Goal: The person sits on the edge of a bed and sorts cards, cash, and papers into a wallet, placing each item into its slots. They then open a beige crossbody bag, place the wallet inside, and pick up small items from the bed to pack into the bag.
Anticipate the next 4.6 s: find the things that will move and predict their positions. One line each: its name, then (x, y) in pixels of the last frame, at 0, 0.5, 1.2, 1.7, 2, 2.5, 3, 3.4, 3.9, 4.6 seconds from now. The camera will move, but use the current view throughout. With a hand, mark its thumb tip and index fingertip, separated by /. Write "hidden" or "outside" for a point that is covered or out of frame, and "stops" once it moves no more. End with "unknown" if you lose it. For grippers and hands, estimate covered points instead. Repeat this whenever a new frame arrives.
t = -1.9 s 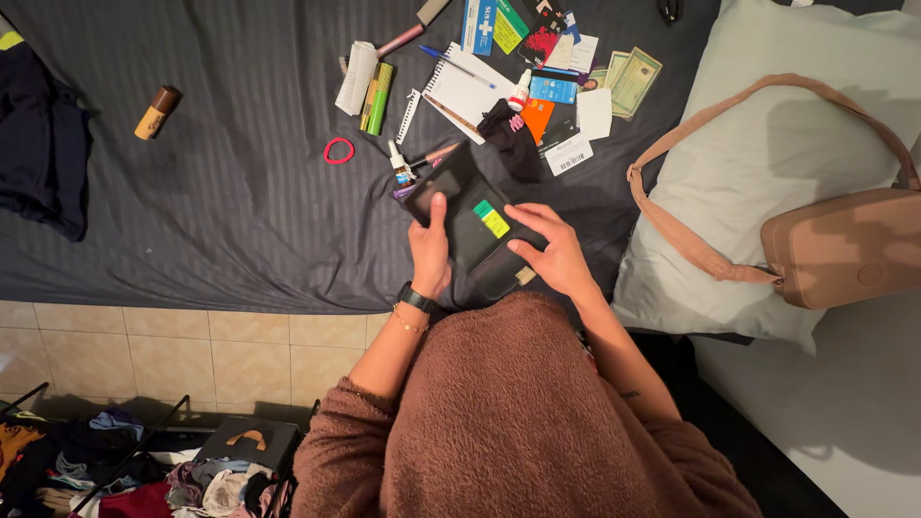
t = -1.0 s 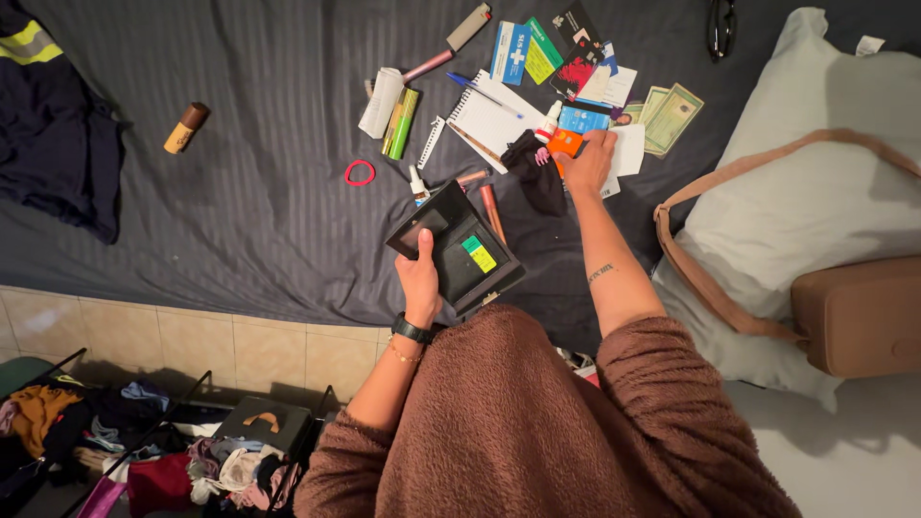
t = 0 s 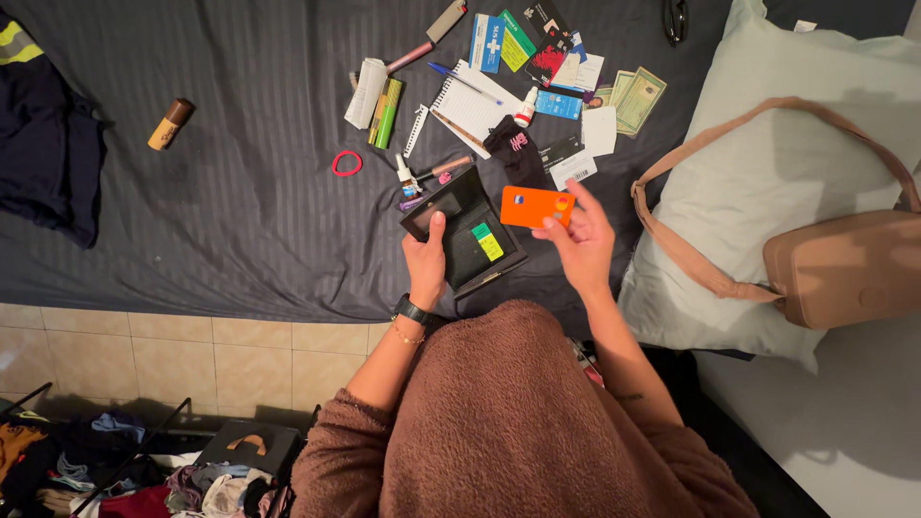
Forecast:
black wallet: (463, 232) (470, 238) (468, 238) (471, 239) (471, 242) (468, 251) (450, 239) (442, 228) (460, 234) (463, 242)
orange card: (537, 207) (529, 225) (519, 243) (510, 253) (505, 253) (499, 257) hidden hidden hidden hidden
light blue card: (558, 104) (558, 104) (558, 104) (558, 104) (558, 104) (558, 104) (558, 104) (558, 105) (567, 175) (527, 241)
left hand: (438, 216)/(443, 209) (444, 222)/(450, 216) (442, 221)/(448, 216) (450, 221)/(456, 219) (447, 222)/(454, 219) (437, 220)/(445, 219) (416, 209)/(419, 207) (413, 200)/(418, 199) (433, 211)/(438, 210) (437, 223)/(444, 221)
right hand: (549, 218)/(569, 179) (542, 236)/(557, 203) (525, 254)/(532, 211) (515, 256)/(520, 236) (511, 261)/(511, 243) (505, 282)/(492, 250) (558, 130)/(567, 114) (557, 139)/(556, 94) (575, 186)/(594, 166) (542, 248)/(543, 231)

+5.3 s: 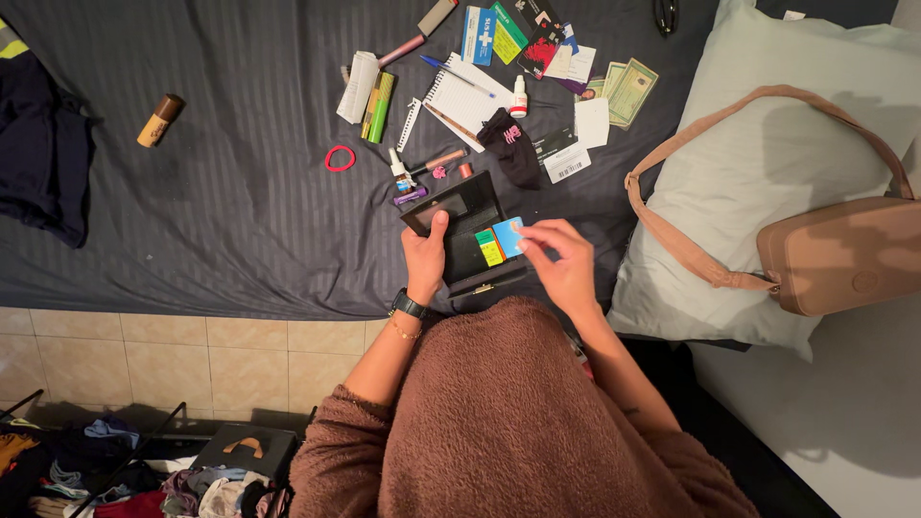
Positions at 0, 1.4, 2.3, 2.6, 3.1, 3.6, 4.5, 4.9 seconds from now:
black wallet: (465, 235) (437, 222) (463, 224) (466, 235) (451, 233) (446, 226) (451, 218) (473, 235)
light blue card: (509, 237) (473, 223) (497, 234) (502, 246) (486, 242) (484, 233) (483, 224) (503, 243)
white card with colorful puzzle print: (567, 163) (566, 156) (523, 192) (508, 190) (559, 198) (552, 190) stops
red and black card: (540, 53) (540, 53) (540, 53) (540, 53) (540, 53) (540, 53) (558, 80) (527, 192)
left hand: (443, 214)/(448, 213) (408, 195)/(415, 197) (436, 203)/(445, 202) (444, 210)/(453, 215) (429, 209)/(436, 210) (427, 202)/(433, 205) (430, 193)/(436, 198) (461, 205)/(467, 214)
right hand: (523, 242)/(523, 229) (544, 167)/(576, 120) (536, 205)/(539, 190) (518, 199)/(520, 187) (567, 179)/(577, 157) (564, 133)/(576, 108) (550, 61)/(559, 66) (553, 187)/(553, 172)

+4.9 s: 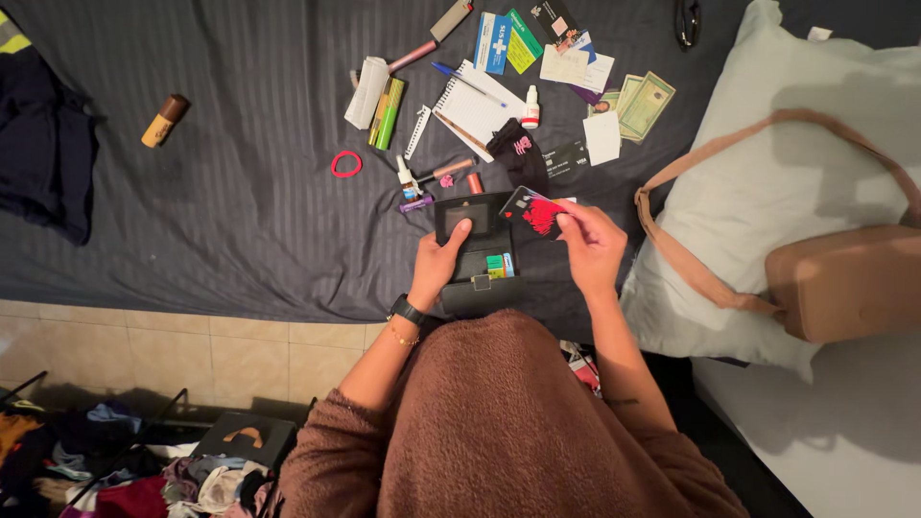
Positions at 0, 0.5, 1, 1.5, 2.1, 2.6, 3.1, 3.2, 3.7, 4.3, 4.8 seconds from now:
black wallet: (478, 255) (485, 266) (487, 264) (495, 267) (489, 262) (459, 243) (461, 243) (461, 242) (469, 248) (482, 257) (485, 260)
light blue card: (508, 265) (516, 279) (516, 280) (524, 285) hidden hidden hidden hidden hidden hidden hidden
red and black card: (534, 211) (536, 225) (531, 237) (511, 232) (487, 228) (452, 214) (454, 218) (454, 217) (464, 217) (476, 220) (478, 221)
purple card: (587, 95) (587, 95) (587, 95) (587, 95) (587, 95) (587, 95) (587, 87) (587, 86) (580, 187) (552, 288) (552, 288)
left hand: (466, 225)/(472, 232) (463, 232)/(472, 254) (453, 224)/(453, 260) (467, 227)/(471, 264) (463, 223)/(463, 262) (429, 202)/(436, 234) (434, 202)/(441, 237) (434, 203)/(446, 234) (437, 210)/(441, 248) (450, 220)/(454, 257) (455, 218)/(460, 255)
right hand: (561, 214)/(562, 198) (559, 239)/(561, 226) (553, 241)/(553, 226) (533, 240)/(544, 222) (503, 263)/(512, 223) (574, 96)/(583, 83) (589, 63)/(607, 67) (586, 59)/(600, 63) (592, 202)/(592, 198) (525, 236)/(521, 226) (514, 235)/(538, 239)

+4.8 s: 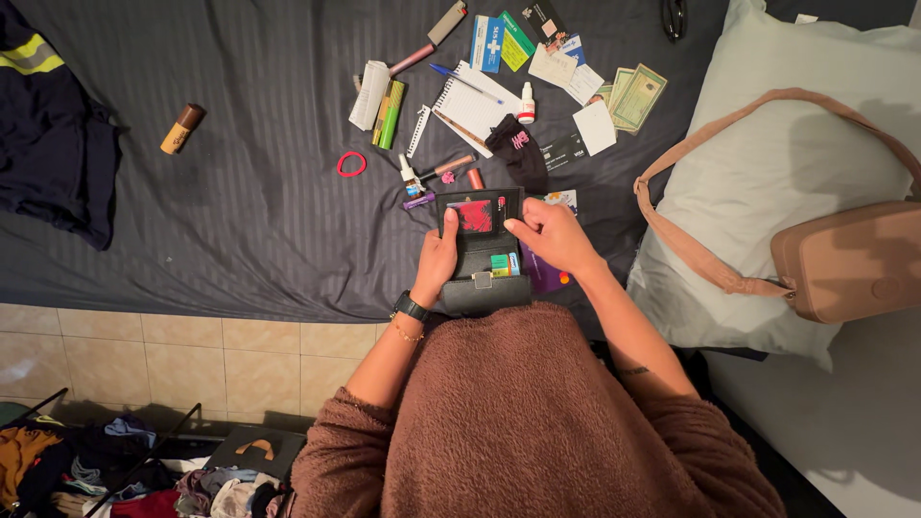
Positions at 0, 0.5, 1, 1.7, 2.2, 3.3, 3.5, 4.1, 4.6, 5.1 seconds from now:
black wallet: (482, 250) (466, 239) (472, 240) (485, 249) (481, 246) (446, 223) stops
red and black card: (475, 216) (459, 205) (462, 206) (480, 216) (474, 212) (432, 196) stops
purple card: (544, 270) (557, 264) (525, 200) (520, 213) (511, 204) (464, 180) stops
green and yellow card: (515, 43) (515, 43) (515, 43) (515, 43) (515, 43) (515, 43) (515, 43) (515, 43) (516, 35) (534, 41)
left hand: (451, 211)/(458, 249) (430, 202)/(444, 239) (436, 206)/(455, 235) (455, 210)/(464, 245) (449, 209)/(468, 237) (410, 191)/(420, 231) (405, 190)/(425, 224) (402, 192)/(421, 223) (404, 193)/(423, 228) (407, 190)/(432, 218)
right hand: (508, 223)/(533, 226) (553, 232)/(551, 230) (539, 204)/(545, 189) (522, 231)/(531, 197) (506, 246)/(517, 197) (482, 71)/(488, 42) (464, 58)/(471, 33) (503, 65)/(489, 22) (499, 45)/(523, 6) (530, 27)/(544, 4)

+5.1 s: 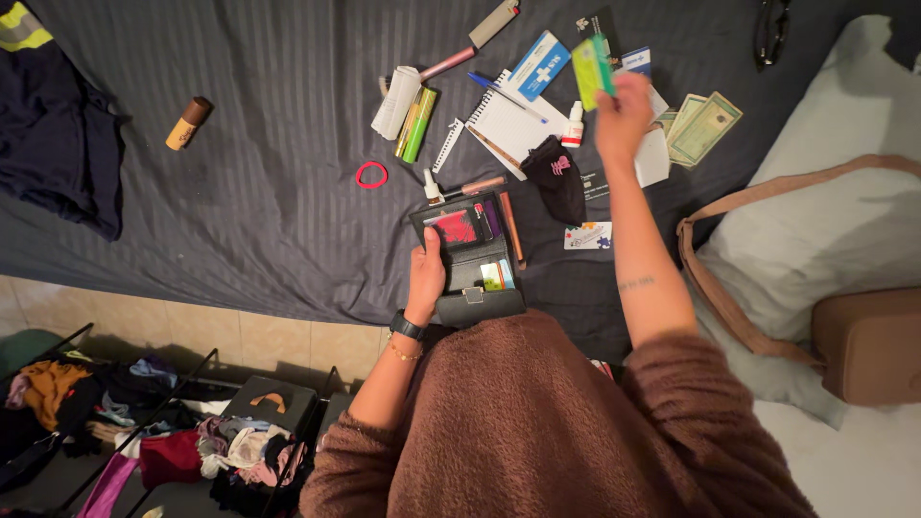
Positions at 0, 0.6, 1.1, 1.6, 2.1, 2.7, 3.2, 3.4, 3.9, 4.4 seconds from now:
black wallet: (469, 259) (485, 276) (490, 289) (488, 288) (497, 301) (494, 294) (472, 275) (466, 265) (465, 254) (468, 255)
red and black card: (456, 226) (474, 242) (481, 254) (479, 252) (494, 265) (488, 260) (459, 243) (452, 235) stops
purple card: (491, 217) (514, 238) (521, 252) (519, 250) (535, 269) (529, 261) (494, 237) (487, 227) (486, 217) (489, 218)
green and yellow card: (593, 70) (562, 243) (570, 252) (565, 264) (559, 273) (536, 267) hidden hidden hidden hidden
black Visa card: (594, 184) (594, 184) (594, 184) (594, 184) (594, 184) (594, 184) (594, 184) (594, 184) (609, 183) (607, 208)
left hand: (431, 227)/(454, 251) (447, 242)/(465, 267) (453, 257)/(472, 276) (450, 253)/(457, 283) (469, 265)/(480, 284) (464, 261)/(487, 275) (435, 243)/(444, 274) (426, 232)/(436, 265) (426, 221)/(439, 253) (427, 231)/(444, 256)
right hand: (592, 65)/(614, 43) (583, 272)/(587, 256) (591, 288)/(597, 270) (584, 296)/(588, 277) (563, 293)/(576, 273) (523, 318)/(533, 288) (571, 227)/(587, 202) (611, 163)/(632, 145) (593, 174)/(634, 152) (619, 212)/(655, 185)

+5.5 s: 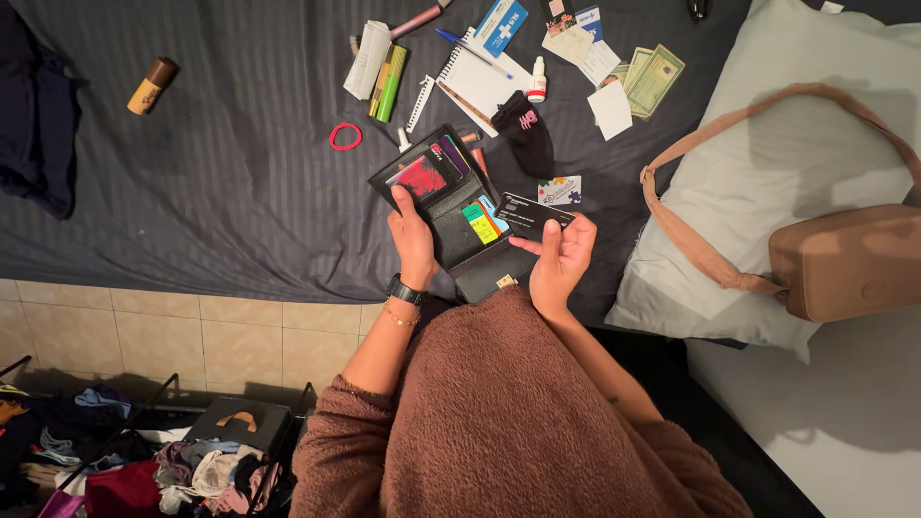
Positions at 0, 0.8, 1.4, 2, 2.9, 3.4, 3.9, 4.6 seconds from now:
red and black card: (422, 177) (424, 185) (436, 191) (419, 190) (419, 186) (427, 187) stops
purple card: (452, 157) (458, 166) (468, 173) (450, 171) (441, 174) (450, 182) (461, 179) (463, 179)
black Visa card: (534, 219) (517, 222) (506, 225) (490, 225) (479, 242) (484, 248) (491, 240) (493, 236)
left hand: (396, 189)/(429, 210) (399, 194)/(431, 211) (410, 201)/(438, 209) (396, 198)/(425, 217) (477, 211)/(393, 191) (484, 220)/(398, 190) (415, 198)/(429, 193) (398, 202)/(424, 210)
right hand: (554, 224)/(562, 215) (535, 218)/(541, 198) (516, 233)/(522, 211) (493, 248)/(501, 216) (486, 264)/(484, 245) (492, 235)/(485, 226) (534, 193)/(531, 181) (549, 197)/(559, 171)

